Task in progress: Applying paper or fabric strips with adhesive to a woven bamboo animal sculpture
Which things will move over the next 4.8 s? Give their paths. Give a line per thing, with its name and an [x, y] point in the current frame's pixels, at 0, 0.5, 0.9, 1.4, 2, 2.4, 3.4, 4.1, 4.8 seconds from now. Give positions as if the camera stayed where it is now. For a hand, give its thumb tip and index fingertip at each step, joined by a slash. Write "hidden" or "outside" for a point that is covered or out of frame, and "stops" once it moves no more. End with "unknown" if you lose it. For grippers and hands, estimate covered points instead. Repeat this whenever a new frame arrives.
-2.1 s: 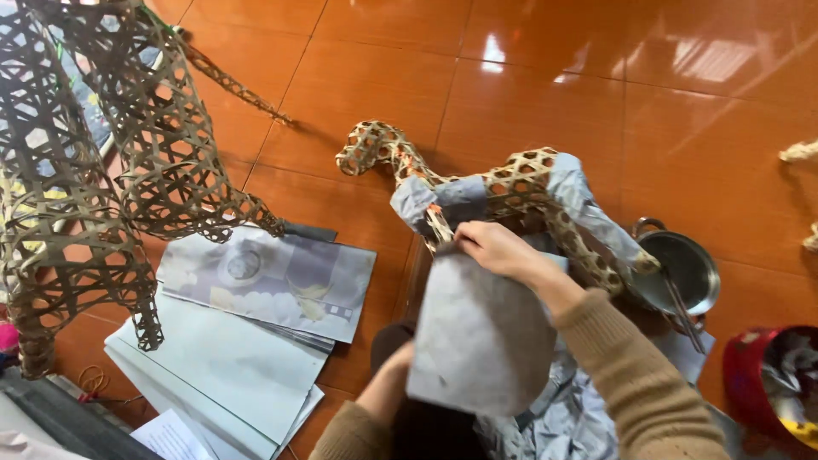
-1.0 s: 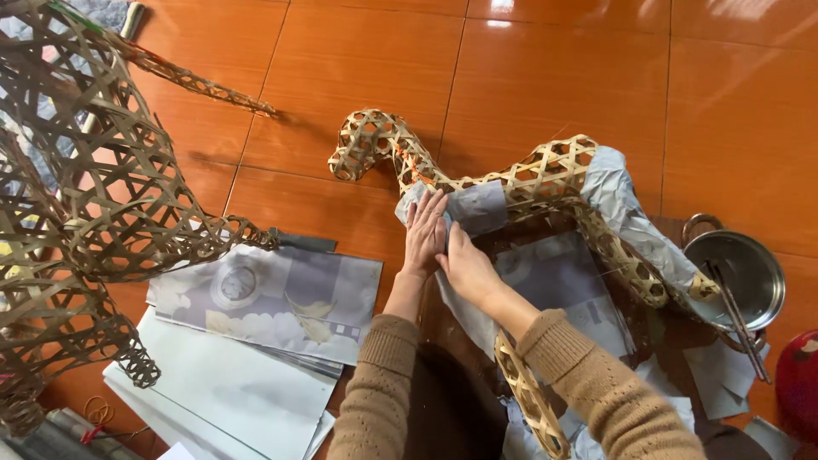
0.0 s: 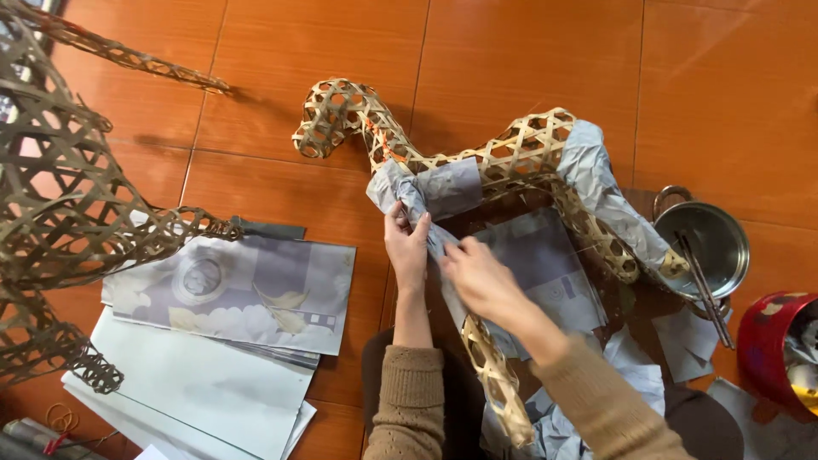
small woven bamboo horse frame: [470, 180] [470, 186] [473, 183] [473, 190] [473, 185] [472, 185] [413, 34] [442, 165] [442, 165]
lavender patterned paper sheet: [438, 245] [444, 259] [443, 257] [430, 244] [438, 256] [437, 258] [590, 158] [567, 231] [548, 293]
dark chopstick glue applicator: [702, 289] [702, 289] [702, 289] [702, 289] [702, 289] [702, 289] [702, 289] [683, 280] [684, 314]
dark chopstick: [707, 287] [707, 287] [707, 287] [707, 287] [707, 287] [707, 287] [707, 287] [687, 279] [692, 314]
left hand: [424, 216]/[396, 203] [421, 221]/[391, 211] [422, 221]/[393, 226] [414, 271]/[398, 265] [451, 227]/[444, 225] [416, 199]/[431, 222] [479, 337]/[491, 329] [496, 308]/[503, 306] [512, 335]/[495, 328]
right hand: [445, 256]/[449, 244] [476, 233]/[445, 239] [434, 248]/[422, 238] [415, 283]/[425, 259] [463, 311]/[454, 307] [466, 303]/[457, 301] [623, 327]/[594, 284] [701, 320]/[698, 303] [692, 352]/[674, 339]

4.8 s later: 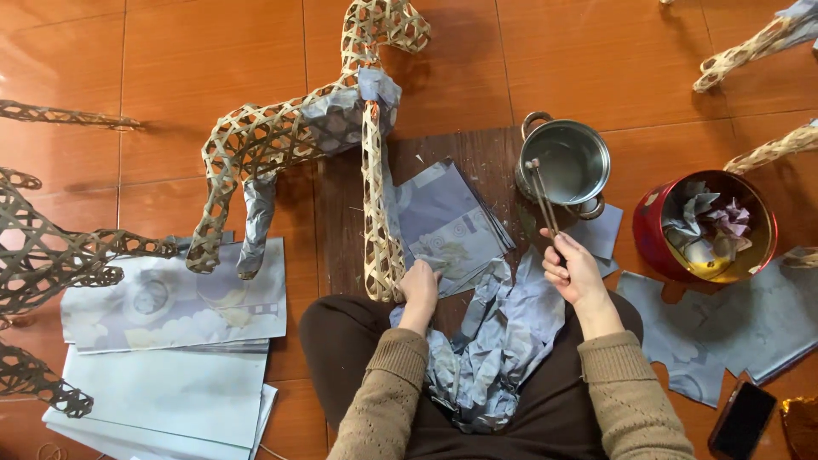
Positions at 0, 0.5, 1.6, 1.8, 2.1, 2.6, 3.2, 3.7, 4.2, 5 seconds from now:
lavender patterned paper sheet: [447, 227] [447, 227] [447, 227] [447, 227] [447, 227] [447, 227] [446, 218] [444, 208] [455, 217] [496, 138]
dark chopstick glue applicator: [543, 204] [479, 218] [496, 257] [468, 198] [422, 217] [463, 251] [571, 176] [564, 192] stops
dark chopstick: [550, 203] [484, 214] [500, 255] [472, 196] [425, 213] [465, 248] [575, 174] [569, 191] stops
left hand: [440, 275]/[424, 273] [438, 268]/[430, 247] [444, 288]/[425, 250] [443, 289]/[424, 251] [442, 289]/[426, 252] [446, 287]/[418, 246] [447, 273]/[406, 232] [440, 251]/[411, 237] [367, 228]/[382, 213] [402, 291]/[411, 295]
right hand: [557, 235]/[544, 229] [507, 260]/[490, 234] [526, 295]/[518, 273] [484, 240]/[477, 218] [456, 250]/[439, 229] [520, 271]/[497, 245] [581, 223]/[586, 224] [450, 233]/[444, 231] [512, 252]/[507, 234] [553, 86]/[552, 85]

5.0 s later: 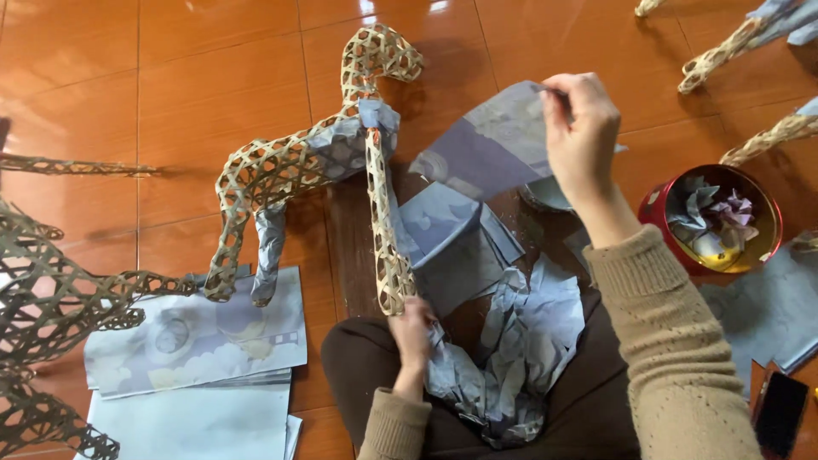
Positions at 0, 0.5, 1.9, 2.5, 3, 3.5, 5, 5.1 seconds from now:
small woven bamboo horse frame: [317, 153] [317, 153] [317, 153] [317, 153] [317, 153] [317, 153] [359, 169] [356, 174]
lavender patterned paper sheet: [498, 143] [581, 134] [409, 213] [406, 212] [405, 213] [405, 207] [432, 204] [432, 206]
left hand: [419, 302]/[429, 305] [464, 245]/[448, 226] [362, 218]/[368, 219] [373, 226]/[373, 232] [377, 230]/[376, 234] [381, 234]/[379, 238] [424, 169]/[406, 145] [422, 169]/[404, 146]
right hand: [548, 89]/[546, 88] [717, 161]/[722, 151] [407, 136]/[413, 146] [398, 133]/[408, 141] [419, 152]/[402, 149] [398, 163]/[400, 147] [473, 288]/[447, 258] [478, 255]/[457, 240]

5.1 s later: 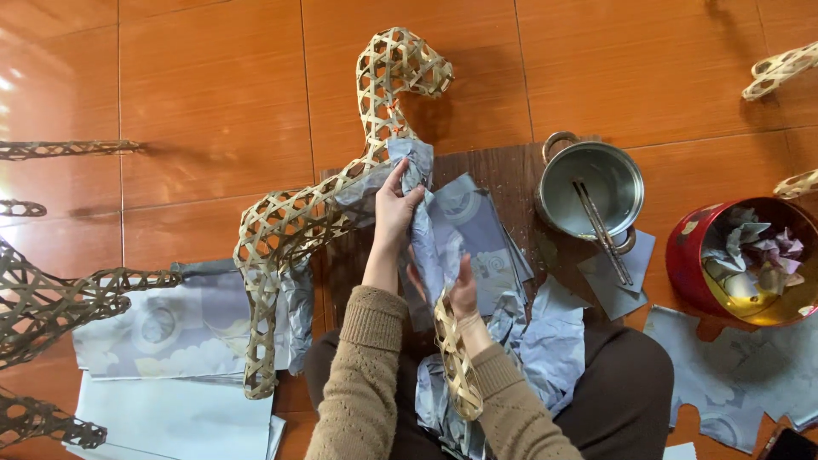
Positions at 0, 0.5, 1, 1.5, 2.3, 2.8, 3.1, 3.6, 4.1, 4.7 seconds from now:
small woven bamboo horse frame: [343, 202] [337, 215] [330, 226] [341, 218] [320, 158] [305, 168] stops
lavender patterned paper sheet: [431, 236] [420, 249] [412, 256] [419, 237] [376, 194] [373, 201] stops
small lavender paper piece: [624, 262] [624, 262] [624, 262] [624, 262] [624, 262] [617, 263] [696, 271] [468, 283] [459, 275] [453, 277]
dark chopstick glue applicator: [602, 234] [602, 234] [602, 234] [602, 234] [602, 234] [602, 234] [602, 234] [602, 234] [591, 230] [497, 286]
left hand: [423, 188]/[404, 157] [407, 224]/[403, 220] [410, 281]/[452, 287] [436, 242]/[412, 228] [358, 164]/[383, 172] [435, 315]/[438, 309] [448, 300]/[457, 301] [449, 278]/[445, 271] [436, 268]/[420, 250] [419, 284]/[435, 269]
right hand: [480, 280]/[458, 260] [432, 252]/[421, 274] [404, 283]/[410, 253] [443, 315]/[453, 293] [594, 321]/[590, 318] [638, 288]/[641, 287] [664, 310]/[682, 306] [508, 277]/[504, 275] [623, 261]/[618, 251] [528, 302]/[521, 296]

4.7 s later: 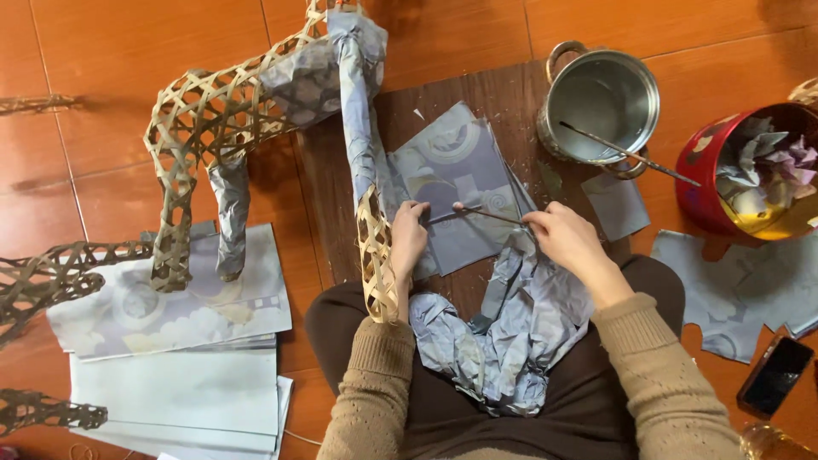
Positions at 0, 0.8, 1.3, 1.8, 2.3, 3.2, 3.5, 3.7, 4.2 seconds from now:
small lavender paper piece: [450, 213] [447, 196] stops
dark chopstick glue applicator: [498, 217] [481, 194] [473, 204] [503, 182] [503, 161] [485, 190] [502, 213] [493, 199] [492, 199]
left hand: [413, 224]/[430, 207] [433, 241]/[443, 215] [436, 246]/[442, 221] [437, 247]/[443, 221] [438, 252]/[442, 220] [452, 258]/[441, 220] stops
right hand: [534, 229]/[525, 225] [514, 212]/[502, 204] [502, 208]/[498, 203] [537, 200]/[531, 198] [535, 189]/[526, 180] [520, 211]/[500, 195] [533, 222]/[529, 219] [524, 213]/[524, 209] [524, 212]/[524, 206]

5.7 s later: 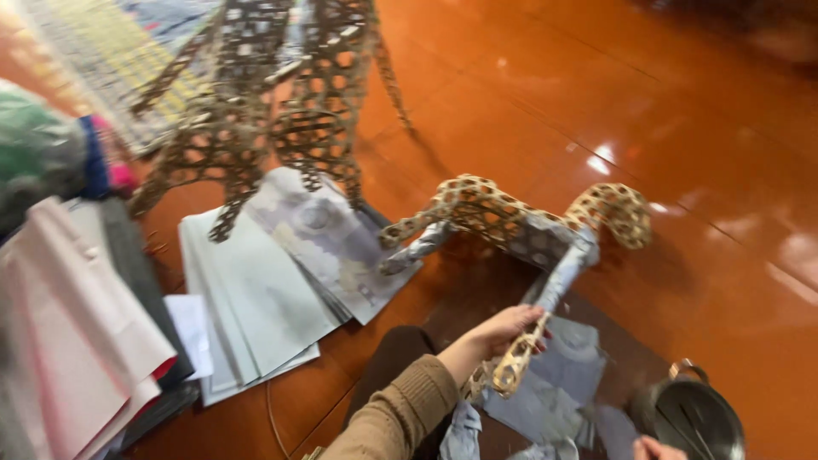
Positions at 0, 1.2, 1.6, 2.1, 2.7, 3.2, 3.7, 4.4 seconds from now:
small woven bamboo horse frame: [518, 230] [546, 267] [546, 267] [546, 267] [546, 267] [546, 267] [554, 242] [614, 257]
lavender patterned paper sheet: [562, 276] [586, 328] [586, 328] [586, 328] [586, 328] [586, 328] [614, 294] [678, 310]
small lavender paper piece: [543, 371] [581, 269] [580, 275] [584, 271] [579, 267] [603, 262] [608, 246] [650, 246]
left hand: [544, 311]/[545, 315] [590, 271]/[601, 253] [582, 274]/[584, 252] [583, 278]/[584, 251] [564, 276]/[571, 251] [511, 239]/[511, 206] [417, 221]/[427, 232] [519, 400]/[510, 391]
right hand: [654, 443]/[658, 435] [589, 252]/[597, 262] [590, 248]/[597, 261] [605, 260]/[602, 254] [598, 295]/[602, 265] [610, 367]/[622, 343] [574, 373]/[599, 353] outside

